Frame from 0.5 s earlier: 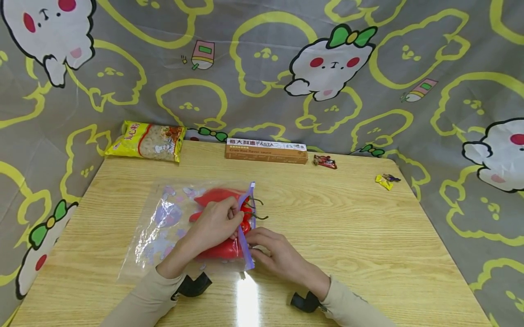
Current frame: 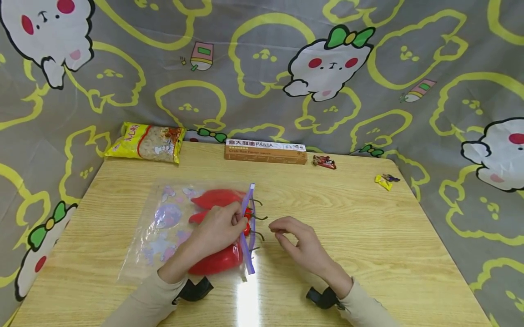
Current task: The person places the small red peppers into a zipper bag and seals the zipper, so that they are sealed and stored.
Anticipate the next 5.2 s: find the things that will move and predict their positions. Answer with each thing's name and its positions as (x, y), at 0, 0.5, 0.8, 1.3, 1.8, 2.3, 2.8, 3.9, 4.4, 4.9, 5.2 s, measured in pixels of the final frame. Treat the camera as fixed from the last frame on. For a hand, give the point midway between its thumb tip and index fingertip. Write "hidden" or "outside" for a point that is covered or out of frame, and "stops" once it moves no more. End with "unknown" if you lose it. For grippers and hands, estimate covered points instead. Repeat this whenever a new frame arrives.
clear printed zipper bag with purple seal: (190, 229) (207, 234) (214, 236) (220, 239) (226, 242) (264, 221) (264, 203) (252, 215) stops
small red pepper: (232, 247) (219, 243) (228, 247) (243, 251) (247, 251) hidden hidden hidden hidden hidden hidden
left hand: (252, 222) (269, 249) (276, 268) (279, 305) (267, 304) (242, 236) (204, 184) (205, 165) (307, 170) (324, 179) (323, 179)
right hand: (281, 230) (302, 222) (297, 221) (297, 221) (302, 224) (336, 208) (347, 185) (329, 176) stops

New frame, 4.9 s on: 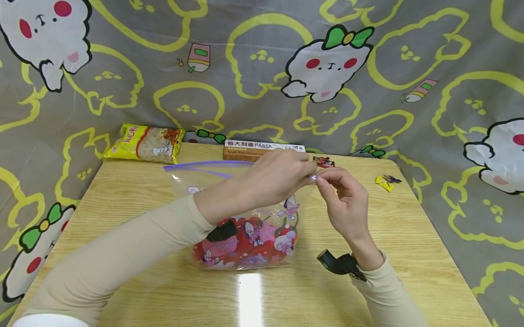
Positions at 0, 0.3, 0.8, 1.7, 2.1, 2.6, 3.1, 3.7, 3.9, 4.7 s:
left hand: (319, 182) (318, 182) (315, 180) (297, 179) (277, 177) (244, 173) (216, 170) (201, 166) (200, 167) (230, 193)
right hand: (327, 180) (327, 179) (326, 179) (328, 179) (329, 178) (336, 177) (335, 175) (335, 171) (316, 164) (276, 185)

